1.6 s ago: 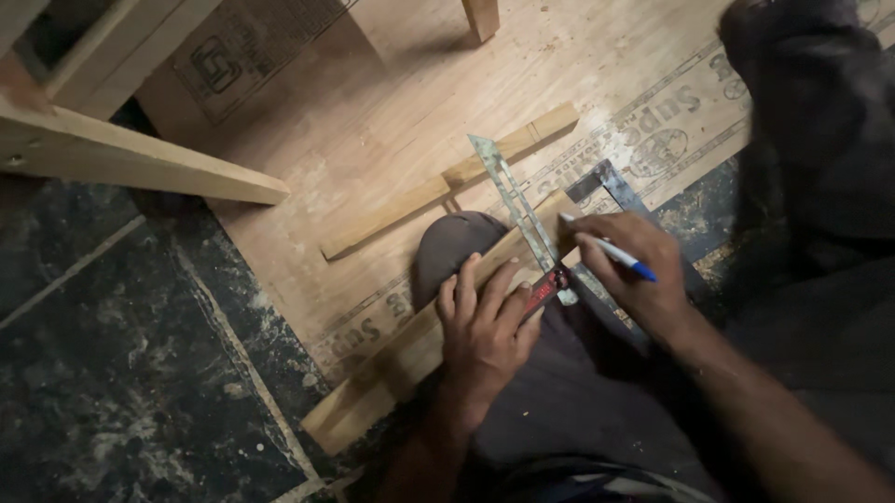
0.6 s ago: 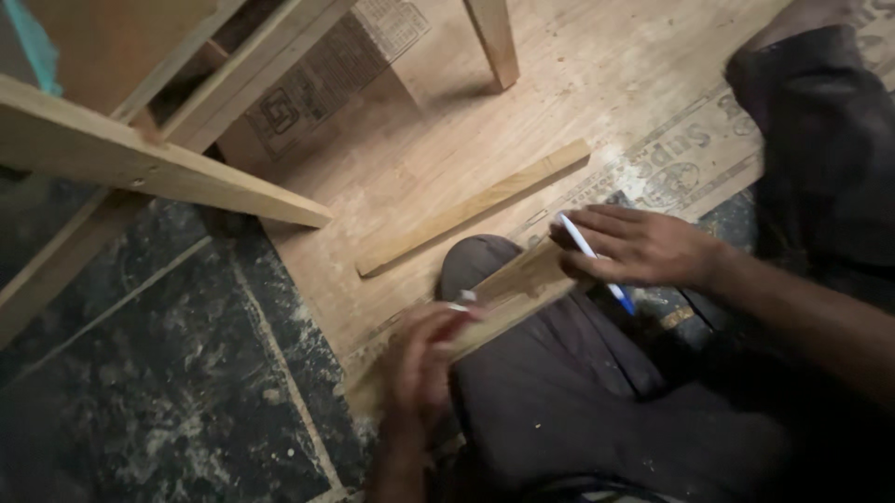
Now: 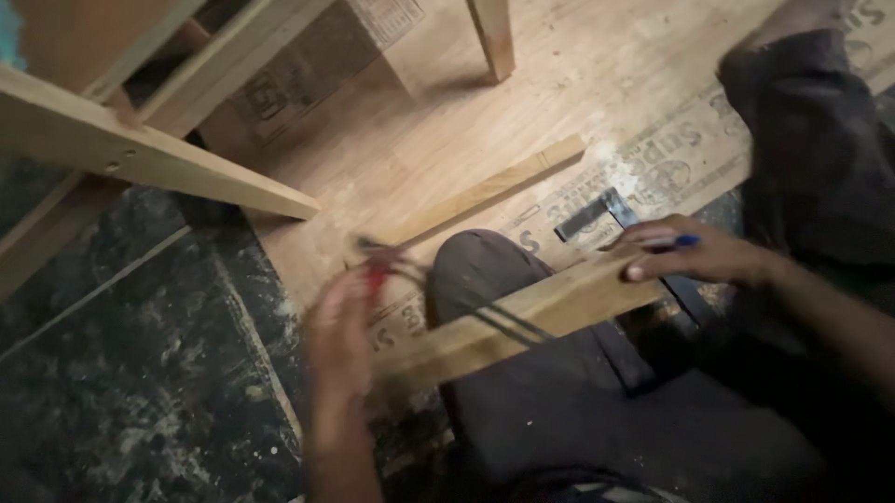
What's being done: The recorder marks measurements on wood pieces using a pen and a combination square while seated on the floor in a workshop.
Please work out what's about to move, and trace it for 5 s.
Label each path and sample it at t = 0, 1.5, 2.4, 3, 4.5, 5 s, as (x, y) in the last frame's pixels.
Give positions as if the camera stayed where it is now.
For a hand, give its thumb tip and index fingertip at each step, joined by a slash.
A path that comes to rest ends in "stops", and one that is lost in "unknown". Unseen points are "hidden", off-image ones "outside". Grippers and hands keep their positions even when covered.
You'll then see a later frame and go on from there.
blue and white pen: (657, 243) (690, 372) (624, 311) (668, 371) (639, 309) (708, 202)
red-handled sliding bevel gauge: (389, 265) (515, 183) (519, 188) (531, 209) (557, 238) (665, 142)
pale wood piece with greenish grain: (513, 321) (465, 294) (459, 295) (461, 302) (463, 307) (472, 310)
left hand: (355, 286)/(373, 275) (536, 273)/(516, 233) (533, 278)/(517, 234) (533, 275)/(520, 241) (526, 264)/(494, 226) (534, 295)/(519, 250)
right hand: (632, 277)/(613, 258) (677, 377)/(670, 359) (604, 309)/(606, 286) (654, 373)/(635, 346) (634, 326)/(624, 288) (689, 197)/(704, 176)

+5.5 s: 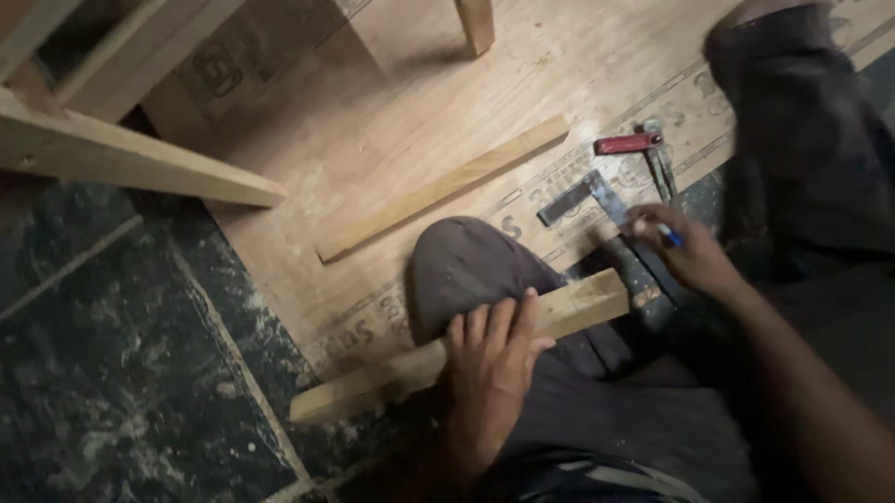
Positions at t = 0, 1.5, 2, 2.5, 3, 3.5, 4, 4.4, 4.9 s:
blue and white pen: (663, 232) (661, 225) (632, 237) (617, 204) (572, 152) (576, 148) (575, 147) (589, 146) (593, 149)
pale wood piece with greenish grain: (459, 352) (405, 239) (401, 160) (424, 166) (426, 167) (426, 167) (426, 167) (437, 159) (436, 163)
left hand: (553, 344)/(530, 290) (394, 265)/(369, 236) (380, 183)/(369, 156) (375, 194)/(354, 166) (329, 261)/(317, 252) (329, 259)/(330, 257) (328, 263)/(327, 258) (334, 248)/(312, 235) (332, 244)/(298, 230)
right hand: (641, 231)/(630, 218) (641, 229)/(625, 214) (612, 241)/(603, 229) (599, 197)/(598, 186) (549, 142)/(558, 121) (549, 140)/(557, 119) (548, 141)/(558, 121) (561, 138)/(564, 123) (563, 143)/(570, 126)

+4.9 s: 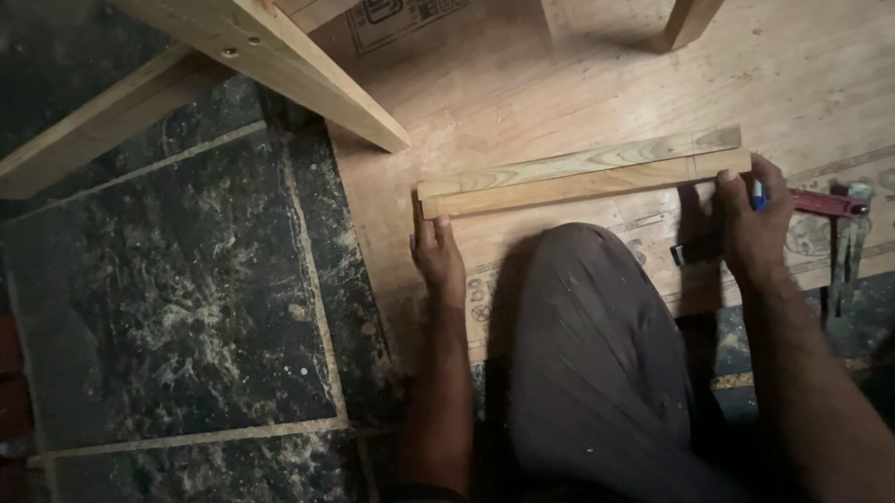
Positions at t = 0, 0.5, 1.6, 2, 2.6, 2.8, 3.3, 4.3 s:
blue and white pen: (758, 191) (756, 189) (815, 273) (820, 272) (877, 253) (884, 248) (812, 257) (647, 151)
black metal try square: (702, 250) (702, 250) (702, 250) (702, 250) (702, 250) (702, 250) (702, 250) (450, 177)
left hand: (444, 214)/(416, 191) (453, 223)/(416, 197) (557, 199)/(554, 143) (555, 197)/(554, 142) (577, 193)/(570, 141) (577, 193)/(571, 140) (581, 192)/(569, 136) (524, 93)/(512, 96)
right hand: (724, 176)/(737, 159) (723, 173)/(730, 156) (793, 313)/(809, 265) (788, 306)/(797, 273) (816, 273)/(837, 265) (822, 271)/(841, 267) (760, 298)/(785, 263) (616, 188)/(623, 148)

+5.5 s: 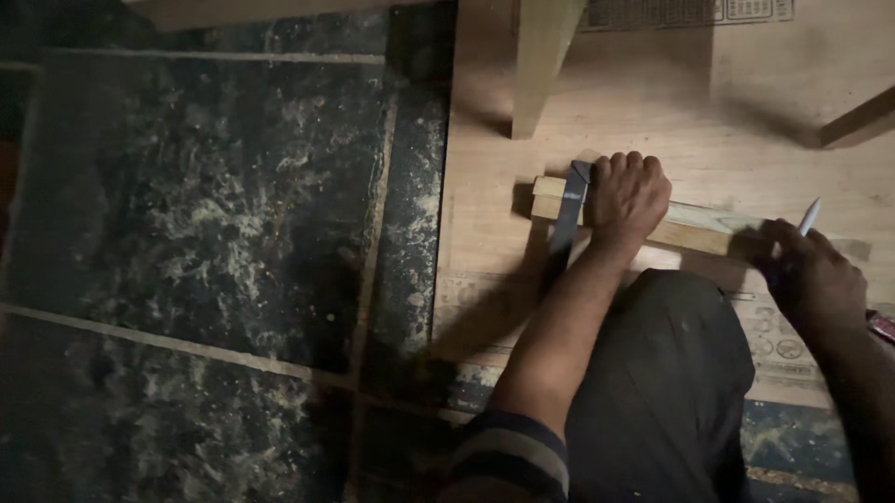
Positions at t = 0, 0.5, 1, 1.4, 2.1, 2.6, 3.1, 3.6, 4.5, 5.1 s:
blue and white pen: (803, 229) (700, 189) (587, 176) (594, 155) (824, 346) outside (859, 418) (807, 404) (863, 348) (616, 210)
black metal try square: (571, 204) (576, 207) (573, 227) (576, 227) (569, 200) (690, 271) (844, 361) (803, 361) (788, 369) (788, 369)
left hand: (654, 175)/(639, 183) (661, 184)/(648, 182) (598, 174)/(616, 185) (623, 172)/(643, 167) (648, 179)/(635, 174) outside/(872, 313) (743, 287)/(738, 252) (627, 266)/(626, 242) (683, 259)/(684, 197) (661, 235)/(671, 195)
right hand: (757, 253)/(768, 232) (669, 191)/(674, 178) (575, 191)/(594, 180) (571, 180)/(582, 172) (774, 328)/(769, 315) outside/(889, 411) (828, 410)/(849, 400) (800, 407)/(817, 387) (850, 327)/(827, 317) (603, 212)/(608, 197)

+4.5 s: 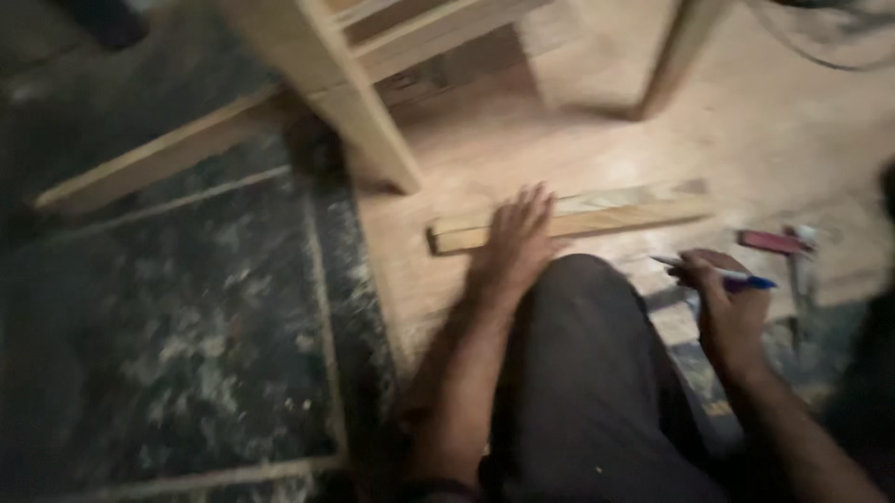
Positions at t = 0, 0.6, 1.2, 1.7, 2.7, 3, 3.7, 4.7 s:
blue and white pen: (716, 272) (498, 225) (529, 233) (838, 286) (642, 373) (739, 213) (762, 218) hidden
red-handled sliding bevel gauge: (790, 246) (790, 246) (790, 246) (790, 246) (566, 298) (445, 281) (400, 285) (512, 294)
yellow-brown wood piece: (572, 224) (572, 224) (572, 224) (572, 224) (572, 224) (572, 224) (585, 228) (640, 356)
left hand: (569, 246)/(549, 195) (554, 230)/(547, 195) (553, 231)/(544, 195) (551, 236)/(530, 191) (552, 272)/(564, 251) (437, 248)/(443, 252) (419, 272)/(415, 255) (517, 310)/(516, 282)
right hand: (698, 259)/(684, 256) (488, 230)/(489, 216) (522, 235)/(517, 222) (815, 294)/(820, 297) (637, 377)/(630, 363) (708, 224)/(724, 228) (724, 226)/(730, 229) (770, 358)/(775, 341)

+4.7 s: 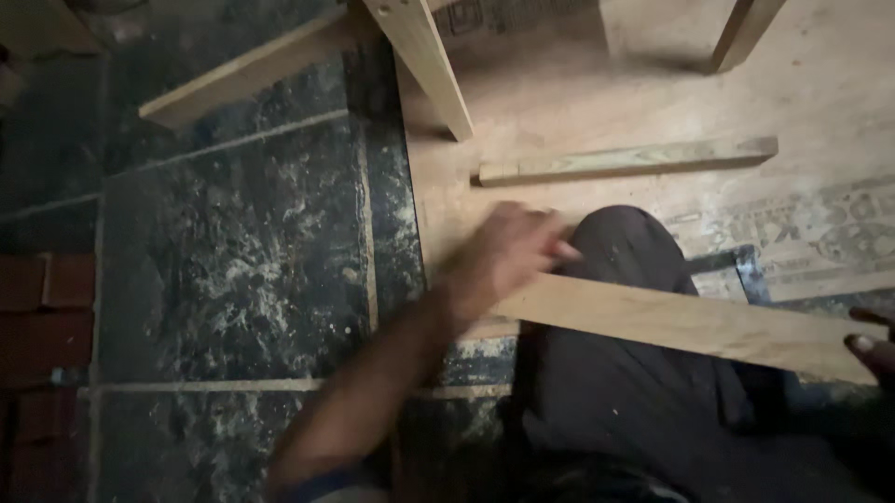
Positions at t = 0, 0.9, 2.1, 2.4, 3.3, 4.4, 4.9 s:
blue and white pen: hidden (769, 307) (602, 291) (632, 304) (628, 312) (615, 315) (611, 318)
red-handled sliding bevel gauge: (555, 251) (527, 292) (540, 302) (561, 301) (560, 290) stops
yellow-brown wood piece: (685, 324) (661, 337) (621, 345) (645, 361) (626, 364) (618, 362) (615, 361)
left hand: (559, 260)/(560, 235) (610, 282)/(600, 241) (509, 344)/(475, 311) (501, 323)/(513, 323) (517, 331)/(510, 292) (519, 335)/(500, 296) (518, 335)/(501, 296)
right hand: (837, 350)/(846, 335) (792, 306)/(791, 280) (593, 308)/(582, 294) (617, 318)/(602, 293) (613, 320)/(603, 286) (605, 320)/(598, 283) (604, 322)/(593, 285)

